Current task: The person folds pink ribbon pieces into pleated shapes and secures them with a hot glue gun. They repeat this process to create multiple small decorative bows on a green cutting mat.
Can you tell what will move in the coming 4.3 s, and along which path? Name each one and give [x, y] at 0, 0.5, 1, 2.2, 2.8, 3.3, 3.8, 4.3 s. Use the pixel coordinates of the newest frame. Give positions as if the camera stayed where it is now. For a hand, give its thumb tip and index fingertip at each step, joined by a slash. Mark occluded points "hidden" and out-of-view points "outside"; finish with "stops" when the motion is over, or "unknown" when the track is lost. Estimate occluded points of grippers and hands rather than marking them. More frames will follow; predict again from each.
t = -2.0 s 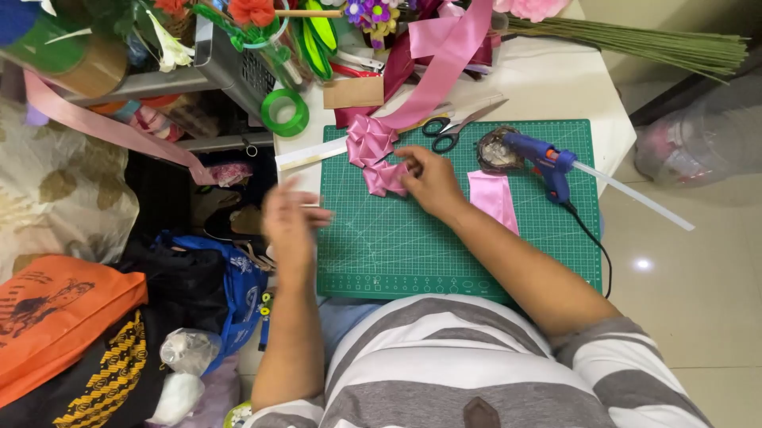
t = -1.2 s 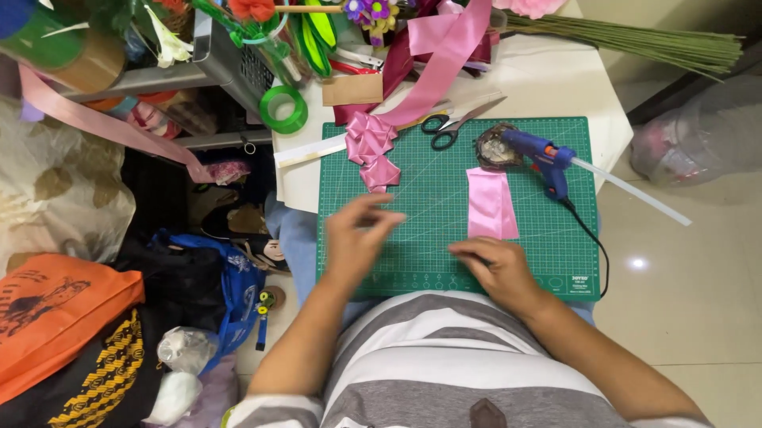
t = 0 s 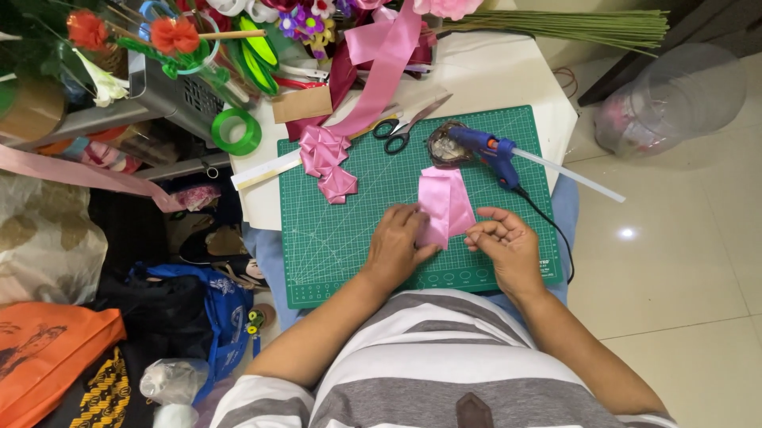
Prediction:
short pink satin ribbon piece: [435, 212] [438, 212] [432, 212] [430, 212] [428, 213] [416, 212] [418, 222] [431, 222]
left hand: [436, 245]/[425, 217] [432, 223]/[425, 171] [427, 242]/[426, 202] [422, 239]/[421, 201] [410, 218]/[412, 191] [410, 228]/[399, 182] [389, 233]/[396, 188] [339, 192]/[391, 191]
right hand: [472, 235]/[481, 209] [467, 240]/[476, 212] [459, 214]/[457, 192] [464, 190]/[458, 198] [485, 188]/[460, 181] [456, 190]/[434, 177] [434, 210]/[439, 187] [441, 213]/[446, 185]

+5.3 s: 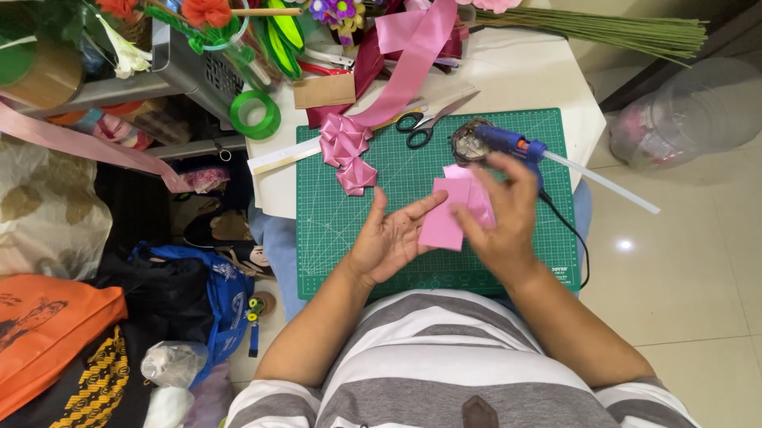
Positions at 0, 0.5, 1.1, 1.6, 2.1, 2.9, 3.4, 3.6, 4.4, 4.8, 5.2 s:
short pink satin ribbon piece: [445, 215] [446, 189] [436, 221] [423, 212] [417, 210] [411, 206] [412, 207] [413, 207] [412, 207] [391, 189] [384, 183]
blue hot glue gun: [514, 146] [514, 146] [514, 146] [514, 146] [518, 155] [500, 206] [500, 206] [501, 207] [506, 203] [471, 247] [466, 249]
left hand: [371, 189]/[446, 194] [383, 195]/[444, 198] [437, 233]/[426, 177] [414, 212]/[413, 195] [407, 210]/[406, 192] [400, 207]/[396, 186] [401, 207]/[397, 187] [401, 208]/[398, 187] [400, 206]/[396, 185] [375, 191]/[372, 179] [372, 189]/[367, 175]
right hand: [456, 201]/[473, 168] [418, 224]/[416, 228] [448, 207]/[451, 195] [522, 181]/[558, 183] [510, 167]/[510, 168] [490, 216]/[491, 226] [491, 215]/[495, 228] [492, 216]/[496, 228] [500, 211]/[505, 222] [468, 260]/[474, 255] [464, 259]/[471, 257]

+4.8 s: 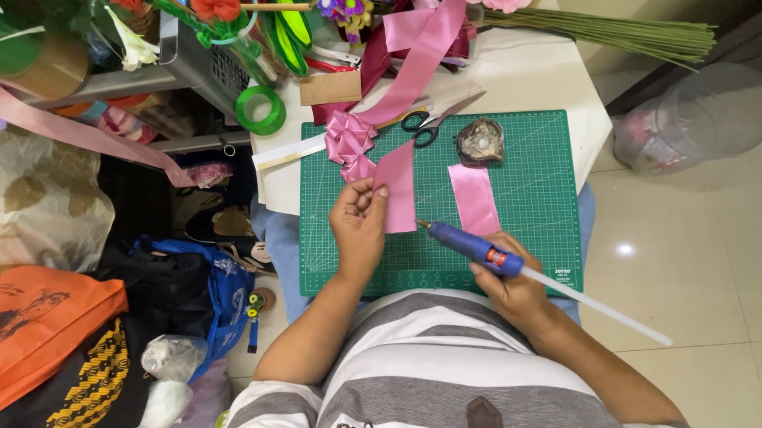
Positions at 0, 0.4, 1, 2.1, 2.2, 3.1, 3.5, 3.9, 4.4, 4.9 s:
short pink satin ribbon piece: [396, 189] [390, 183] [391, 183] [388, 183] [388, 182] [399, 186] [424, 200] [427, 200] [441, 213] [456, 248]
blue hot glue gun: [476, 250] [471, 251] [471, 250] [502, 201] [514, 175] [520, 154] stops
left hand: [380, 191]/[378, 179] [378, 189]/[373, 174] [379, 189]/[373, 175] [375, 189]/[370, 176] [377, 188]/[374, 175] [392, 190]/[391, 183] [417, 204]/[418, 196] [419, 202]/[423, 194] [432, 211]/[434, 203] [448, 246]/[453, 236]
right hand: [472, 262]/[478, 257] [468, 261]/[476, 259] [468, 260]/[475, 258] [492, 214]/[507, 209] [506, 189]/[519, 184] [539, 195]/[564, 200] [454, 223]/[454, 209] [453, 215]/[454, 196] [470, 194]/[469, 185] [468, 220]/[458, 201]

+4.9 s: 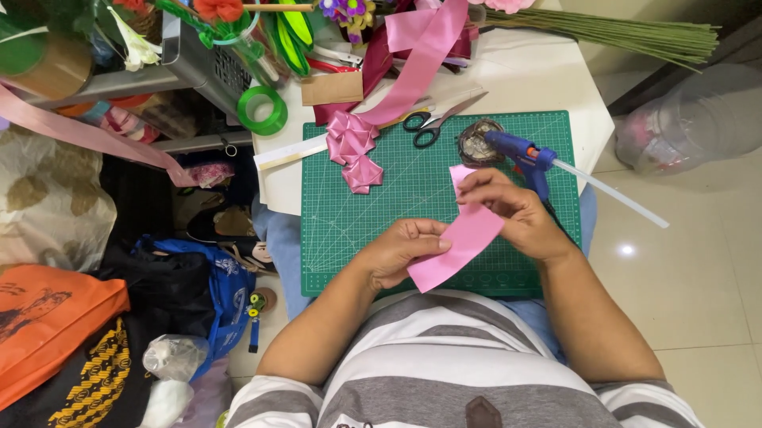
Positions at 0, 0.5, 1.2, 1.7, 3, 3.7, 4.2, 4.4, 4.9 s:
short pink satin ribbon piece: [458, 247] [453, 189] [432, 199] [431, 195] [425, 191] [422, 212] [420, 199] [418, 207] [408, 195]
left hand: [450, 245]/[456, 235] [361, 182]/[442, 189] [433, 211]/[442, 200] [436, 213]/[447, 199] [433, 209]/[441, 197] [446, 215]/[429, 181] [446, 216]/[432, 191] [446, 219]/[425, 187] [433, 211]/[409, 187]
right hand: [471, 219]/[461, 200] [485, 205]/[483, 202] [453, 233]/[456, 231] [454, 219]/[461, 218] [449, 210]/[455, 211] [439, 214]/[455, 199] [439, 215]/[447, 217] [440, 220]/[447, 222] [437, 230]/[439, 227]

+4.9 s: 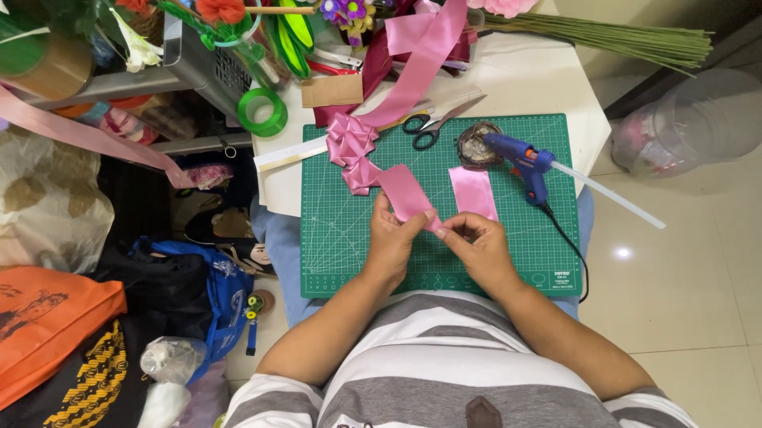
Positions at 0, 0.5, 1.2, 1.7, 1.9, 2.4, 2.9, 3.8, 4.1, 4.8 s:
short pink satin ribbon piece: [407, 196] [444, 236] [450, 217] [438, 232] [437, 234] [434, 235] [434, 236] [434, 220] [434, 221] [439, 213]
left hand: [432, 212]/[409, 189] [451, 256]/[449, 208] [438, 218]/[442, 191] [434, 223]/[438, 193] [432, 225]/[435, 196] [431, 227]/[434, 194] [430, 229]/[433, 195] [423, 217]/[404, 184] [427, 218]/[406, 185] [429, 225]/[406, 183]
right hand: [436, 231]/[438, 228] [446, 216]/[450, 191] [460, 203]/[465, 186] [460, 220]/[454, 220] [460, 225]/[450, 223] [458, 229]/[448, 227] [460, 236]/[445, 229] [449, 234]/[449, 229] [440, 228]/[446, 232] [468, 218]/[466, 209]

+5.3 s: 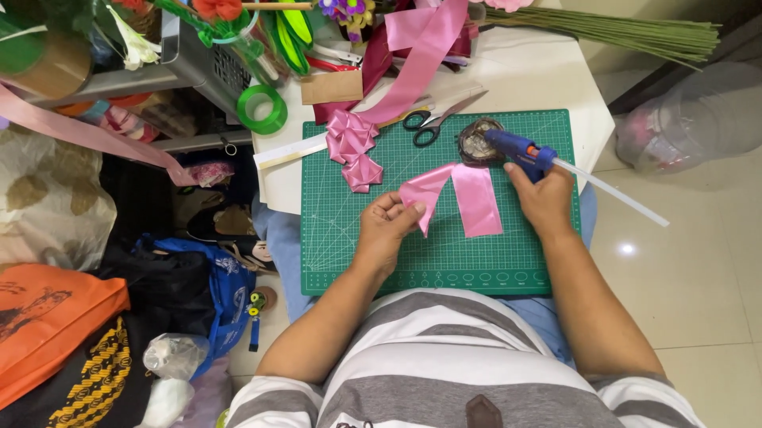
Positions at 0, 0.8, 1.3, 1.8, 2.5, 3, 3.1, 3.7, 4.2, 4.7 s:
blue hot glue gun: [524, 151] [481, 230] [482, 228] [481, 227] [483, 230] [482, 230] [482, 230] [491, 224] stops
right hand: [510, 174]/[526, 166] [477, 238]/[482, 234] [478, 236]/[484, 236] [477, 236]/[485, 236] [478, 237]/[486, 238] [477, 237]/[487, 239] [477, 237]/[487, 240] [486, 233]/[496, 237] stops

